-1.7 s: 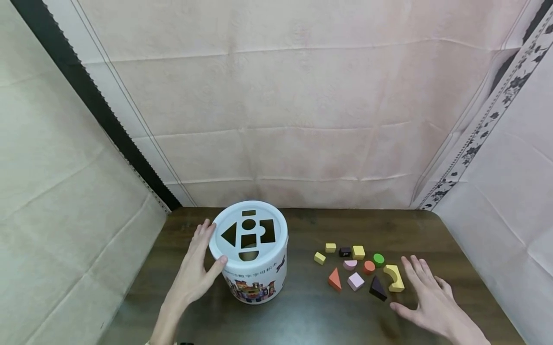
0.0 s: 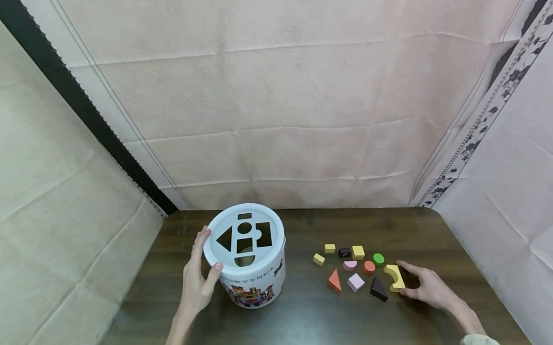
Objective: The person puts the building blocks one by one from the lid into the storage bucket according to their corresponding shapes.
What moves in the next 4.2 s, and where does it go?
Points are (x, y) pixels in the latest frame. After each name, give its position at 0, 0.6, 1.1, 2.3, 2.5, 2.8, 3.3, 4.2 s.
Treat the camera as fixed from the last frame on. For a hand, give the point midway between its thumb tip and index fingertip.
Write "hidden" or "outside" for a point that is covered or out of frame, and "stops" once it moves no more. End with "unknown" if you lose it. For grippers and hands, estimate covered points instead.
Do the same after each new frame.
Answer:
yellow arch block: (396, 278) (395, 278) (400, 275) (380, 254) (374, 252) (363, 247) (339, 240) (296, 231)
right hand: (394, 277) (392, 278) (395, 276) (378, 255) (373, 252) (362, 247) (338, 241) (296, 231)

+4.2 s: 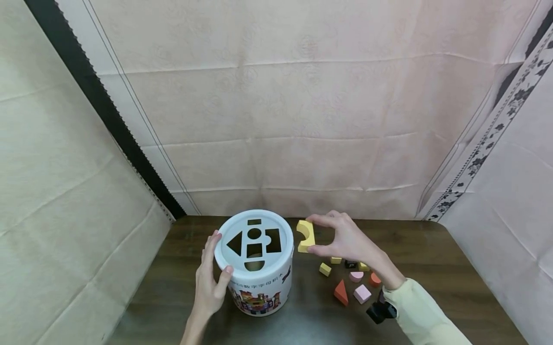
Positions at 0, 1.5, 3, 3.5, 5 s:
yellow arch block: (307, 236) (276, 238) hidden hidden hidden
right hand: (305, 237) (275, 238) (385, 262) (388, 267) (385, 272)

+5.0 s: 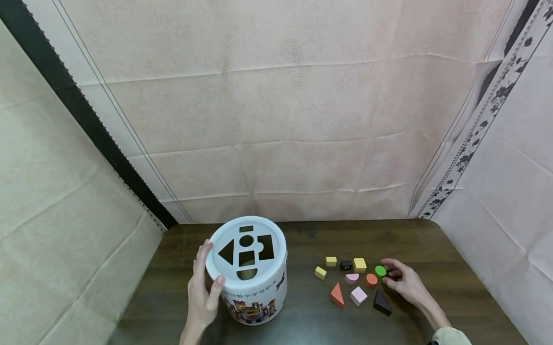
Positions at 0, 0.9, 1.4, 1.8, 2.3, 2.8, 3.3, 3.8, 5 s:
green cylinder block: (380, 272) (379, 272) (381, 271) (378, 267) (363, 255) (346, 247) (331, 240) (316, 233) (264, 233)
right hand: (379, 271) (378, 273) (379, 272) (377, 267) (363, 256) (345, 249) (330, 241) (316, 234) (264, 235)

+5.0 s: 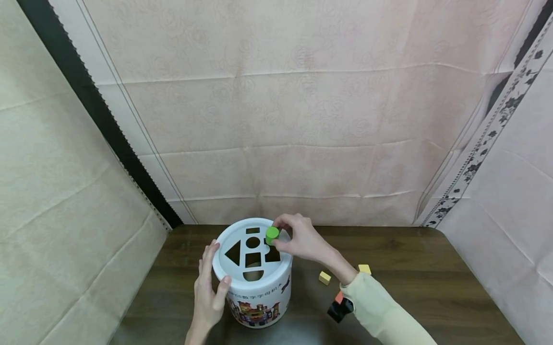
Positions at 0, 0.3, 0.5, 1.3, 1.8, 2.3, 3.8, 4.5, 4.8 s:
green cylinder block: (271, 235) (262, 236) (258, 237) hidden hidden hidden hidden hidden hidden
right hand: (271, 237) (262, 237) (257, 238) (292, 230) (354, 255) (379, 282) (386, 307) stops

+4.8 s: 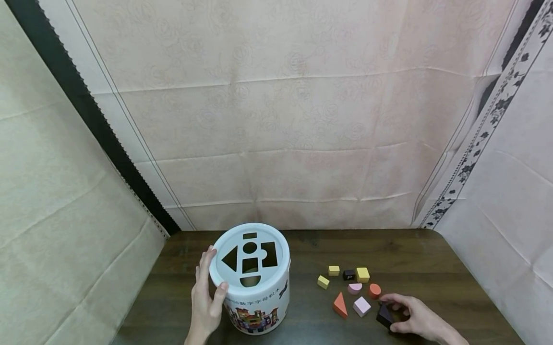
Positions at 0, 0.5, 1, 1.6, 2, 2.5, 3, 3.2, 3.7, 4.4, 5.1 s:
dark purple triangle block: (385, 315) (384, 306) (373, 285) (352, 262) (326, 249) (299, 244) (277, 244) (269, 244) (251, 247) (232, 251) hidden
right hand: (383, 312) (382, 303) (372, 284) (350, 262) (326, 250) (299, 245) (277, 245) (270, 245) (252, 248) (233, 253) (283, 239)

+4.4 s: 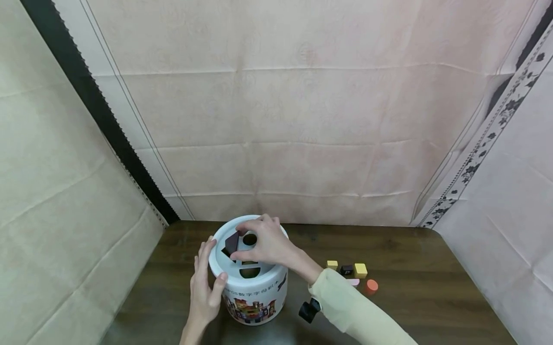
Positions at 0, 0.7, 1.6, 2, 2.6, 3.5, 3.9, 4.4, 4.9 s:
orange cylinder block: (372, 287) (372, 287) (372, 287) (372, 287) (372, 287) (373, 288) (370, 279) (358, 270) (342, 260)
right hand: (232, 245) (283, 233) (363, 267) (370, 275) (370, 281) (369, 286) (365, 278) (355, 268) (338, 258)

